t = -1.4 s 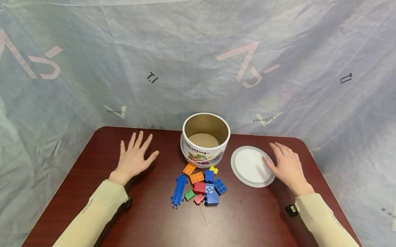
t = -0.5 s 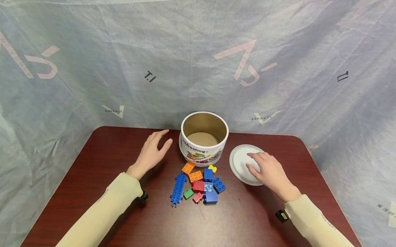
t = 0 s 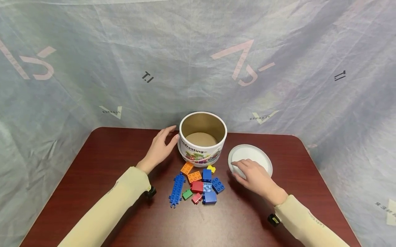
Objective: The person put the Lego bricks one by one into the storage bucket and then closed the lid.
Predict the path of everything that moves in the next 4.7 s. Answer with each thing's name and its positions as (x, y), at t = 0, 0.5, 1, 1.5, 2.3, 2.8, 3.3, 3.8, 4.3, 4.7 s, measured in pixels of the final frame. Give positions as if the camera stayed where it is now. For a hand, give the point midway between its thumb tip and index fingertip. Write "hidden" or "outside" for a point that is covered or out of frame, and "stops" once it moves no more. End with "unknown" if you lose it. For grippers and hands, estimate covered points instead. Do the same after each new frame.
flat blue six-stud brick: (218, 185) (218, 185) (218, 186) (219, 186) (227, 176) (229, 163) (227, 143) (220, 132) (211, 128) (206, 129)
right hand: (233, 170) (222, 182) (219, 185) (220, 186) (229, 176) (232, 164) (230, 144) (223, 133) (213, 128) (208, 129)

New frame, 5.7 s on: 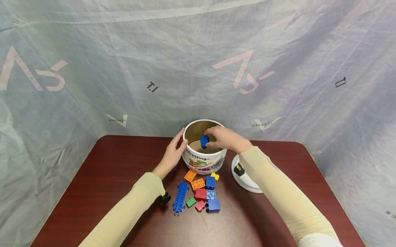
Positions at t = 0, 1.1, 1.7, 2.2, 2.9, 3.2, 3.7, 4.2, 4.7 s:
right hand: (206, 141) (216, 146) (224, 160) (224, 173) (218, 179) (217, 179) (217, 178) (218, 179) (221, 178)

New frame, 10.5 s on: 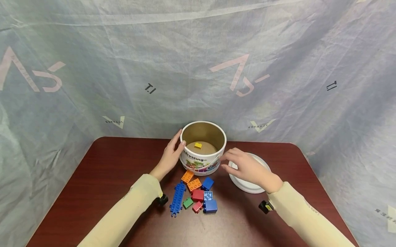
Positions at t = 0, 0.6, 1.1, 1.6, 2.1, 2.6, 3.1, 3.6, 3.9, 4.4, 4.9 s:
tall blue brick: (210, 207) (210, 207) (210, 207) (210, 207) (214, 206) (218, 201) (220, 191) (221, 174) (219, 163) (214, 145) (209, 136)
right hand: (220, 166) (218, 191) (215, 205) (215, 208) (217, 206) (222, 201) (225, 191) (225, 175) (224, 163) (218, 146) (213, 137)

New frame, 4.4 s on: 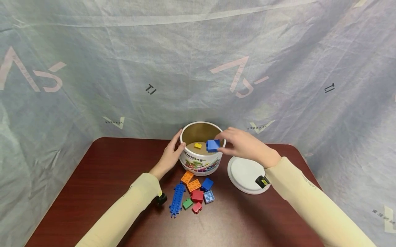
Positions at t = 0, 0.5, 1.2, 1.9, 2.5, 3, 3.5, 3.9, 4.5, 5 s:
tall blue brick: (213, 145) (209, 137) (205, 138) (201, 143) (202, 150) stops
right hand: (218, 147) (213, 137) (208, 138) (204, 144) (208, 142) (212, 147) (220, 156) (221, 171) (215, 194) (211, 199)

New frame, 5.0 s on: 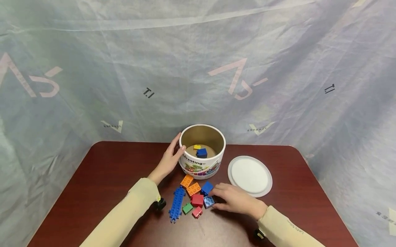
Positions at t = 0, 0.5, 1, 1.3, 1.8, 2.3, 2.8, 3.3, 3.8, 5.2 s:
light blue square brick: (209, 202) (210, 203) (213, 203) (218, 200) (223, 188) (226, 175) (225, 157) (217, 145) (210, 137) (198, 145)
right hand: (211, 203) (212, 204) (214, 203) (220, 199) (226, 189) (230, 178) (228, 159) (220, 145) (212, 138) (200, 145)

